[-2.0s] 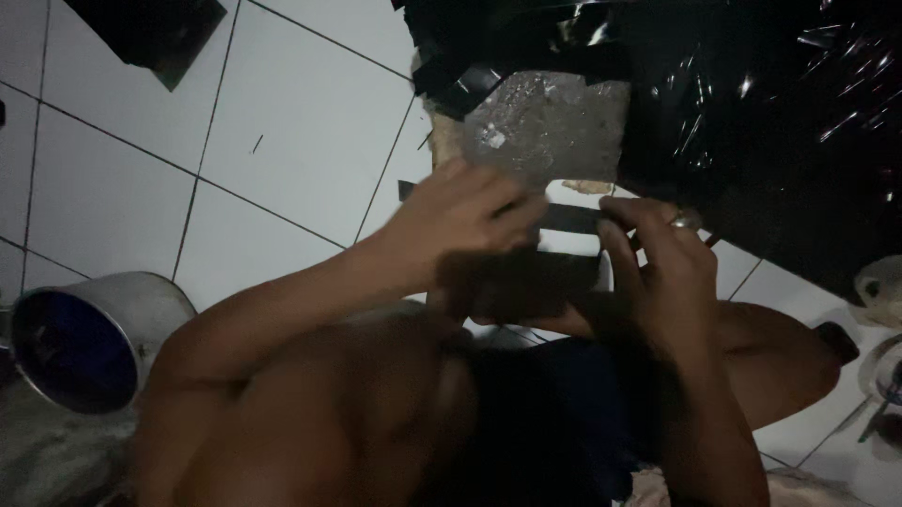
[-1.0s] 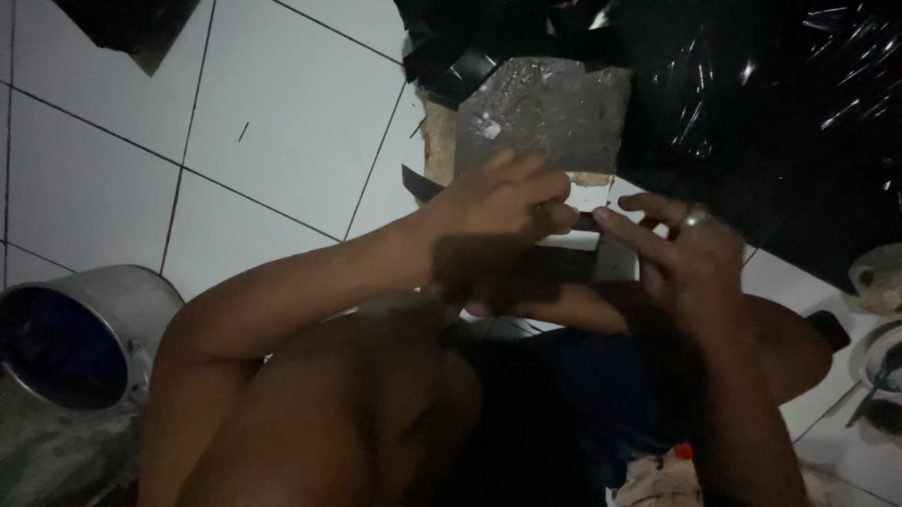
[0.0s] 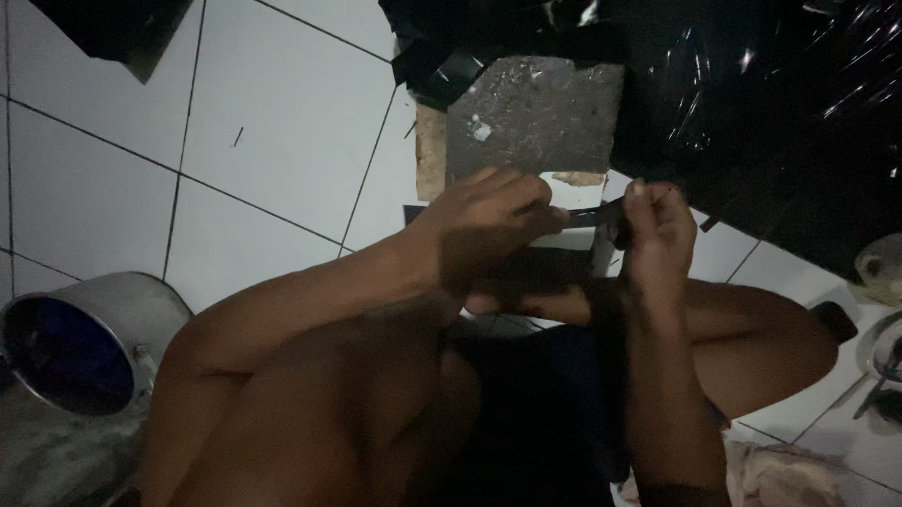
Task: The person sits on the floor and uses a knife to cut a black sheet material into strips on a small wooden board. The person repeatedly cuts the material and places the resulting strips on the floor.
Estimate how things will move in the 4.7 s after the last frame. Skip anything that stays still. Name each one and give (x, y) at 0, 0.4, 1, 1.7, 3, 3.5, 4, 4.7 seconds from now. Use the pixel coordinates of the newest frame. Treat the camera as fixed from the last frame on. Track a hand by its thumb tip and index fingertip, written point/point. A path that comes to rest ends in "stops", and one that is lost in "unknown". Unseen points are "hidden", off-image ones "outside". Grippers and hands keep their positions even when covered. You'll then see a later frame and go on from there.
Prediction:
black strip: (524, 217) (570, 222) (594, 217) (691, 211) (471, 198) (464, 194) (465, 190) (484, 205)
left hand: (537, 236)/(556, 220) (542, 248)/(565, 222) (533, 268)/(571, 220) (565, 262)/(600, 219) (543, 239)/(567, 186) (549, 232)/(564, 204) (538, 270)/(560, 218) (531, 250)/(568, 198)
right hand: (635, 185)/(627, 200) (663, 179)/(654, 199) (686, 182)/(677, 194) (813, 205)/(790, 207) (596, 216)/(595, 193) (594, 215)/(593, 200) (612, 225)/(594, 199) (618, 179)/(611, 196)

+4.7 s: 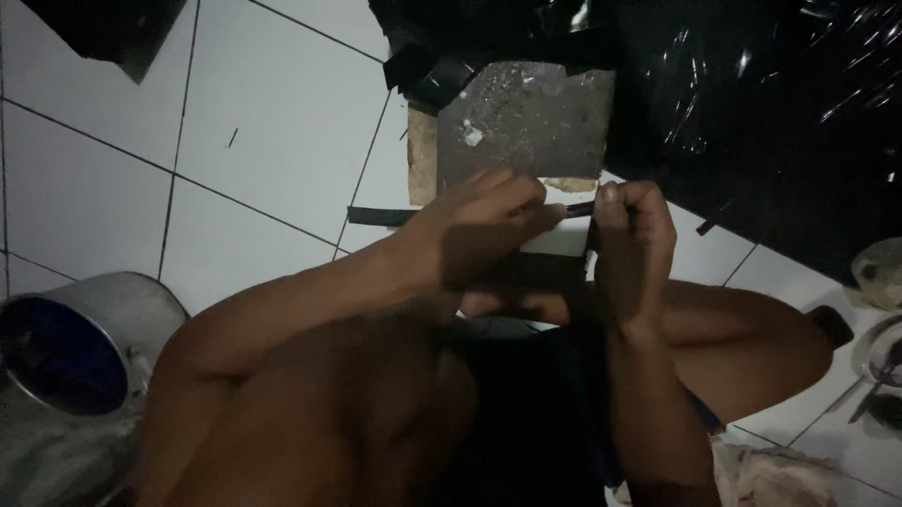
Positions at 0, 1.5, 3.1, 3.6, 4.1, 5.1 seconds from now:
black strip: (476, 217) (580, 218) hidden hidden hidden hidden
left hand: (523, 262)/(560, 210) (523, 280)/(556, 223) (542, 242)/(566, 220) outside (433, 14)/(431, 20) (540, 307)/(557, 216)
right hand: (610, 191)/(603, 207) (670, 174)/(662, 189) (730, 153)/(734, 142) (735, 177)/(746, 154) (703, 197)/(711, 166) (580, 231)/(586, 213)

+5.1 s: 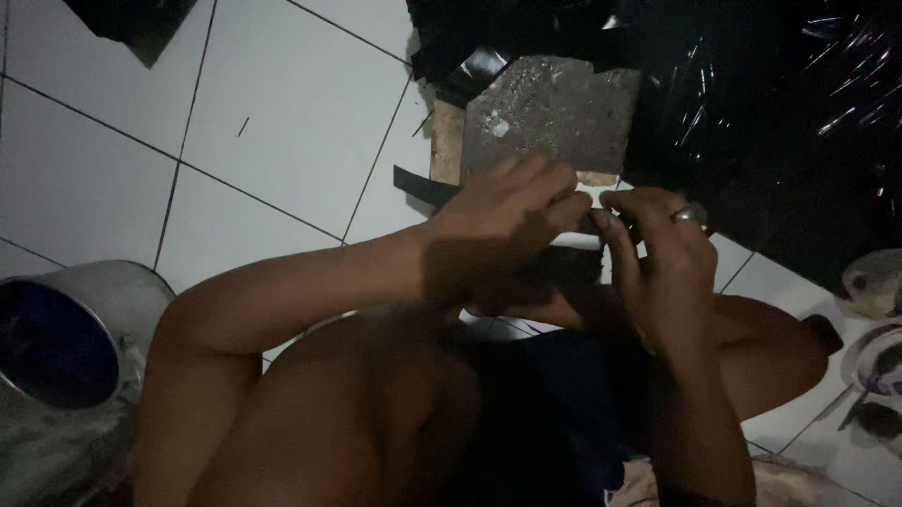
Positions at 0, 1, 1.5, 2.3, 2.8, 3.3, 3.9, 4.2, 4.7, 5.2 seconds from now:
black strip: (499, 206) (505, 201) (502, 210) (518, 203) (522, 200) (551, 201) (580, 204) (593, 203) (628, 198) (573, 195)
left hand: (558, 294)/(581, 202) (537, 225)/(577, 211) (574, 217)/(589, 202) (566, 214)/(580, 207) (568, 211)/(585, 206) (576, 213)/(587, 205) (576, 216)/(587, 208) (579, 218)/(591, 209) (581, 217)/(610, 207) (614, 233)/(618, 210)
right hand: (602, 219)/(610, 200) (638, 228)/(606, 211) (612, 186)/(608, 200) (623, 182)/(615, 199) (623, 186)/(613, 202) (648, 178)/(635, 195) (668, 171)/(657, 184) (679, 170)/(666, 182) (701, 185)/(684, 194) (812, 275)/(802, 273)

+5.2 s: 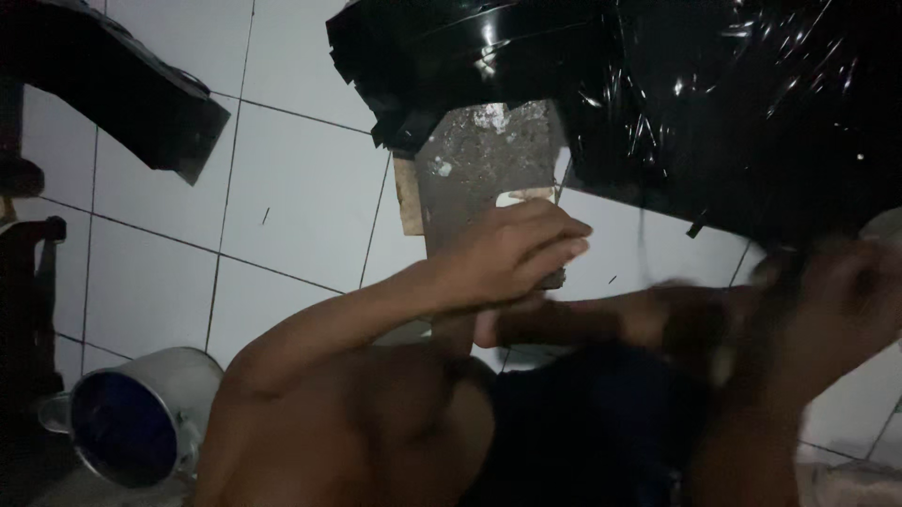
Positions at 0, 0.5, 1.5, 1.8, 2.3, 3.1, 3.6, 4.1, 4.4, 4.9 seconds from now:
black strip: (542, 224) (475, 231) (452, 228) (453, 228) (456, 237) (487, 236) (523, 237) (547, 234) (558, 231) (579, 225)
left hand: (574, 250)/(579, 230) (465, 245)/(500, 210) (514, 244)/(530, 227) (513, 249)/(528, 233) (526, 248)/(535, 237) (515, 249)/(533, 237) (522, 250)/(534, 239) stops
right hand: (779, 255)/(773, 255) (572, 268)/(579, 244) (558, 317)/(554, 229) (572, 274)/(560, 223) (569, 214)/(564, 227) (599, 208)/(581, 225) (616, 200)/(601, 213) (635, 190)/(624, 202) (644, 183)/(635, 197) (674, 186)/(664, 198)

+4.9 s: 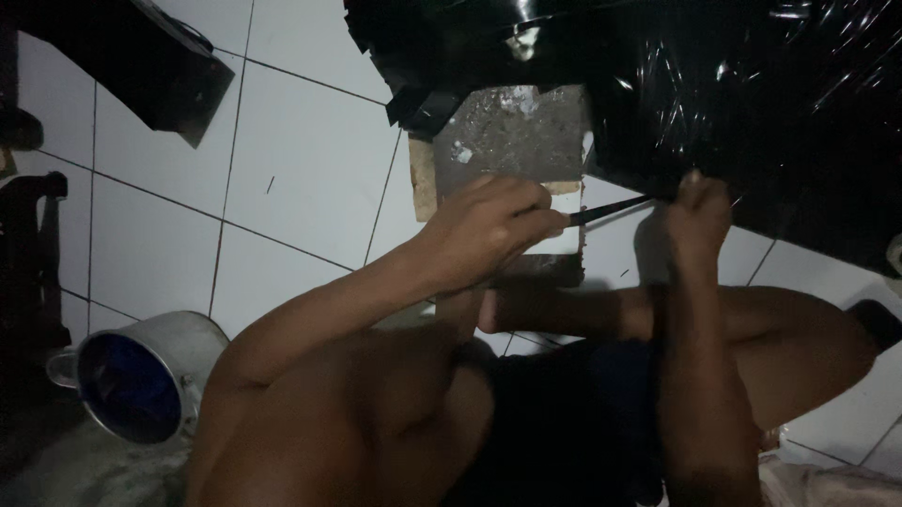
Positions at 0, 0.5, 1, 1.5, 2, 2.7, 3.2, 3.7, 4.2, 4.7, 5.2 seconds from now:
black strip: (599, 213) (634, 205) hidden hidden hidden hidden hidden hidden hidden hidden hidden
black strip: hidden hidden hidden hidden hidden hidden (498, 142) (492, 218) (487, 217) (487, 223) (494, 220)
left hand: (549, 231)/(557, 223) (560, 235)/(583, 222) (544, 234)/(572, 210) (394, 224)/(406, 205) (246, 215)/(252, 190) (414, 208)/(424, 183) (494, 169)/(488, 118) (461, 219)/(453, 186) (543, 232)/(547, 207) (533, 230)/(547, 224) (564, 268)/(578, 210)
right hand: (697, 175)/(685, 187) (715, 185)/(704, 187) (777, 176)/(777, 171) (687, 122)/(704, 115) (626, 29)/(635, 9) (569, 4)/outside (535, 167)/(530, 133) (573, 216)/(581, 197) (577, 221)/(569, 200) (594, 247)/(563, 215) (599, 194)/(594, 201)

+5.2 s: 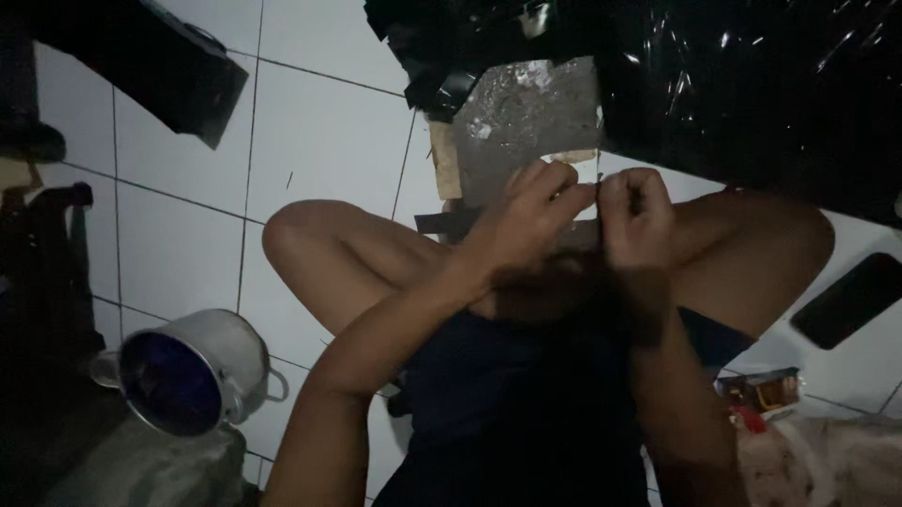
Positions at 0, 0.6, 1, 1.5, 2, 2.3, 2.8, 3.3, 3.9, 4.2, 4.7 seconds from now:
black strip: (510, 211) (542, 213) (583, 206) (592, 208) (599, 206) (611, 194) (560, 205) (493, 218) (477, 212) (475, 213) (487, 220)
left hand: (583, 253)/(593, 195) (567, 210)/(583, 197) (570, 210)/(587, 195) (565, 215)/(590, 201) (573, 223)/(597, 203) (579, 227)/(602, 206) (620, 221)/(639, 232) (506, 227)/(531, 182) (553, 229)/(556, 208) (537, 231)/(554, 216) (553, 239)/(573, 210)
right hand: (613, 178)/(608, 186) (631, 169)/(624, 185) (645, 159)/(639, 177) (648, 156)/(645, 168) (654, 160)/(650, 170) (670, 158)/(671, 165) (677, 280)/(673, 270) (609, 236)/(610, 211) (597, 232)/(582, 203) (601, 235)/(574, 208) (615, 205)/(609, 199)

